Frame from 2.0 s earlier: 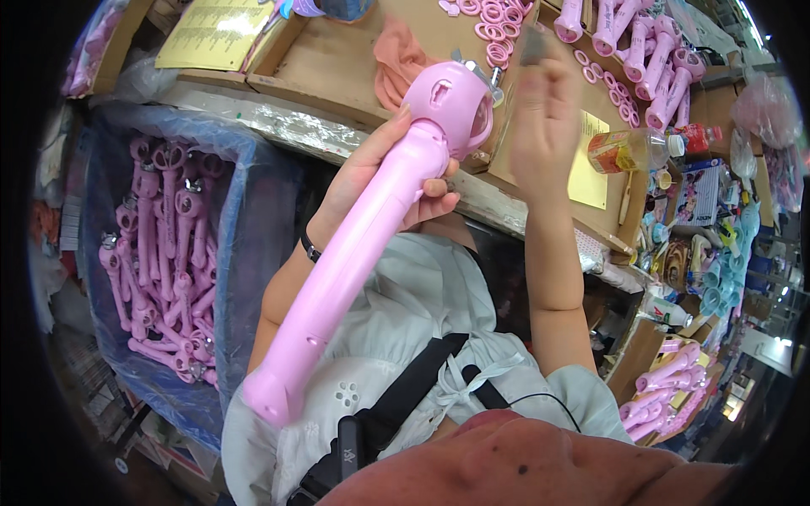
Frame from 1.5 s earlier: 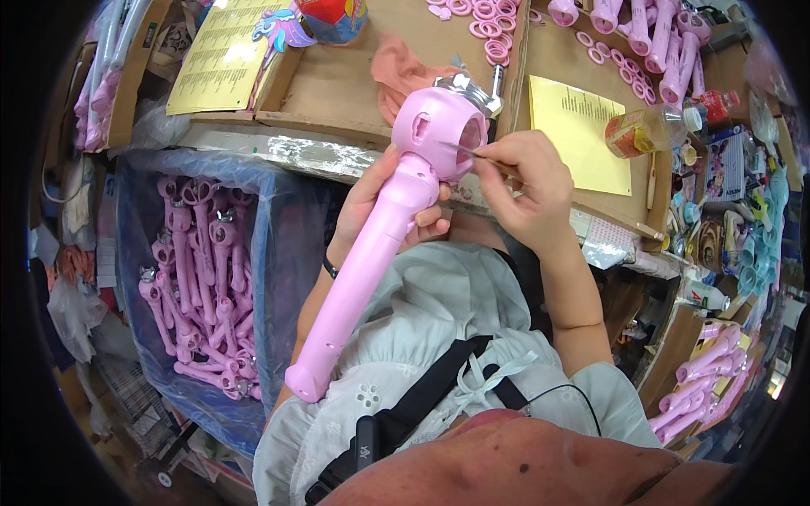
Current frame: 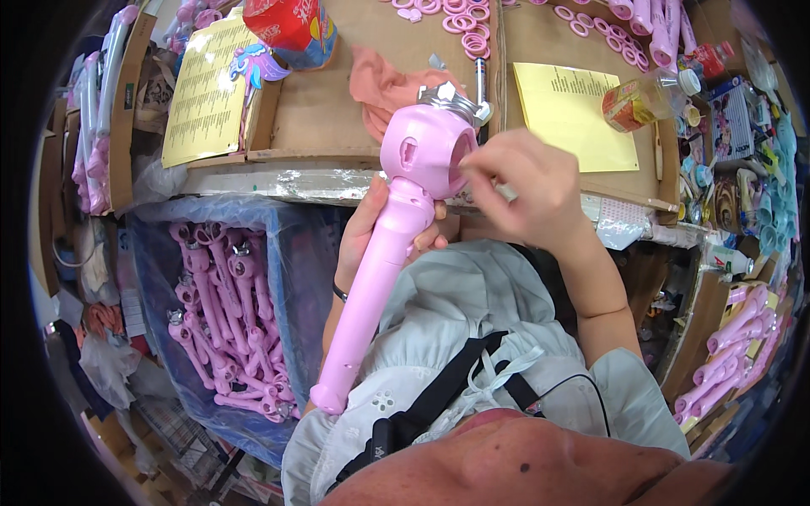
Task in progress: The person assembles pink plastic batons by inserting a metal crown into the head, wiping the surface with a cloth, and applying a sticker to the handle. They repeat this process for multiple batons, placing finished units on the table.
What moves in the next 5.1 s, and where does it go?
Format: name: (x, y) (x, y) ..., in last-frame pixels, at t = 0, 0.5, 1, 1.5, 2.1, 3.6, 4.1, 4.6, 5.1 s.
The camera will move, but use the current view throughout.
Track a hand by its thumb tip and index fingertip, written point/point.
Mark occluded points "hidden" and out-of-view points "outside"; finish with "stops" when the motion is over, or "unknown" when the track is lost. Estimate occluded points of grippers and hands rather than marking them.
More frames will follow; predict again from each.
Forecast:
pink baton with silver crown: (391, 242) (395, 243) (396, 242) (394, 244) (394, 243) (412, 258) (369, 229) (379, 207) (381, 197)
small metal blade: (461, 164) (469, 143) (487, 131) (464, 149) (497, 90) hidden hidden hidden hidden
left hand: (367, 174)/(434, 176) (371, 175)/(439, 202) (371, 175)/(438, 200) (369, 174)/(439, 200) (372, 175)/(439, 188) (401, 229)/(432, 208) (361, 224)/(346, 180) (389, 196)/(348, 151) (387, 179)/(341, 139)
right hand: (477, 167)/(478, 162) (485, 152)/(491, 146) (495, 142)/(502, 135) (486, 160)/(493, 154) (516, 111)/(520, 101) (476, 142)/(490, 100) (550, 93)/(553, 69) (550, 58)/(554, 51) (563, 73)/(555, 58)

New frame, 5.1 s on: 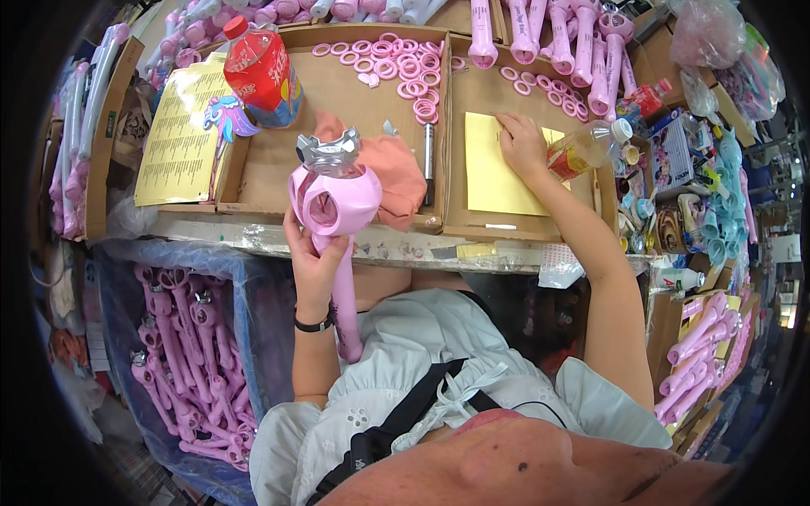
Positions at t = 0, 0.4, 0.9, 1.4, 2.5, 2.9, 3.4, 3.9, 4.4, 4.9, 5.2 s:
pink baton with silver crown: (339, 253) (338, 254) (339, 254) (271, 266) (333, 282) (351, 288) (351, 290) (348, 294) stops
clear printed sticker: hidden hidden hidden hidden (445, 279) (517, 242) (460, 278) (422, 286) stops
left hand: (345, 236)/(303, 198) (344, 236)/(303, 198) (345, 233)/(306, 197) (243, 290)/(232, 216) (310, 305)/(284, 251) (303, 322)/(279, 262) (325, 323)/(284, 268) (325, 330)/(281, 274) stops
right hand: (506, 130)/(499, 117) (511, 132)/(510, 122) (504, 144)/(510, 126) (508, 155)/(522, 132) (479, 261)/(479, 248) (540, 238)/(539, 231) (487, 272)/(494, 262) (448, 283)/(452, 273) (444, 279)/(449, 274) stops

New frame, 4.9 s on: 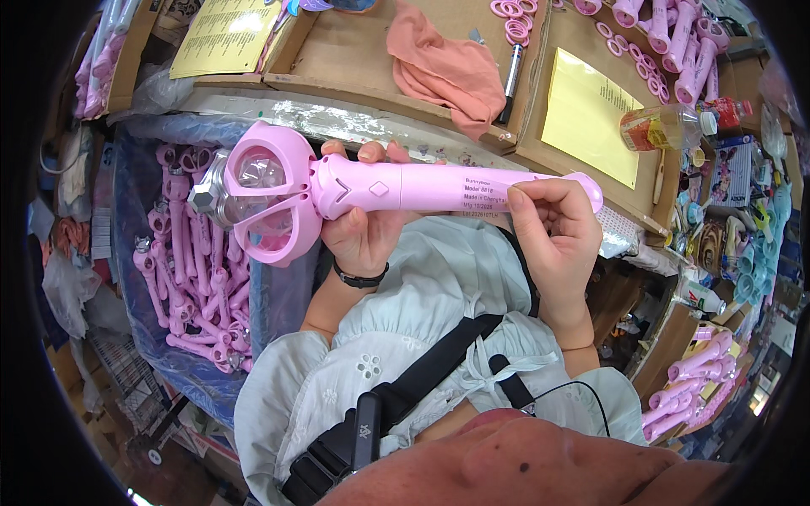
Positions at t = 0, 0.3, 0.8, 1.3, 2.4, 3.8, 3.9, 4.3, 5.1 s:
pink baton with silver crown: (399, 187) (399, 188) (401, 190) (381, 198) (437, 62) (428, 122) (422, 127) outside outside
clear printed sticker: (483, 197) (483, 197) (484, 199) (476, 191) (455, 140) (460, 193) (458, 200) hidden hidden
left hand: (366, 222)/(325, 152) (367, 225)/(325, 152) (368, 227)/(324, 152) (371, 244)/(318, 169) (374, 74)/(483, 127) (375, 89)/(429, 70) (317, 75)/(402, 29) (403, 199)/(408, 181) (238, 231)/(233, 233)
right hand: (514, 196)/(520, 192) (513, 197)/(520, 193) (511, 203)/(520, 197) (494, 197)/(528, 169) (441, 225)/(446, 194) (456, 243)/(467, 213) (457, 253)/(462, 219) outside outside

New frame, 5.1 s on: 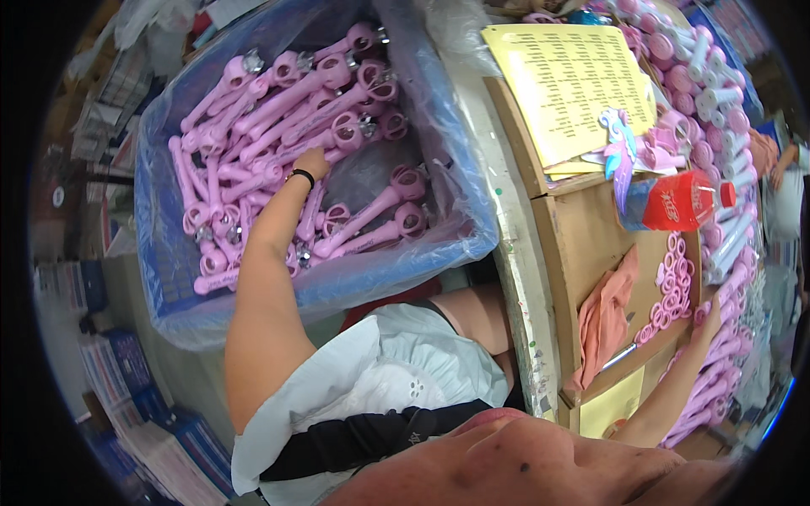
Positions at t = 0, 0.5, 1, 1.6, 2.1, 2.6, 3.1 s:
pink baton with silver crown: (310, 148) (328, 107) (332, 110) (583, 366) (611, 347) (544, 346) (531, 348)
salmon-orange cloth: (605, 316) (605, 316) (594, 295) (568, 379) (537, 383) (533, 399) (508, 371)
left hand: (326, 159)/(319, 154) (336, 117)/(326, 92) (320, 138)/(319, 121) (542, 398)/(571, 352) (513, 402)/(549, 360) (555, 311)/(582, 294) (541, 363)/(576, 297)
right hand: (717, 294)/(712, 299) (636, 418)/(642, 408) (591, 318)/(601, 308) (590, 375)/(605, 358) (553, 387)/(573, 357) (528, 402)/(529, 386) (484, 382)/(489, 378)

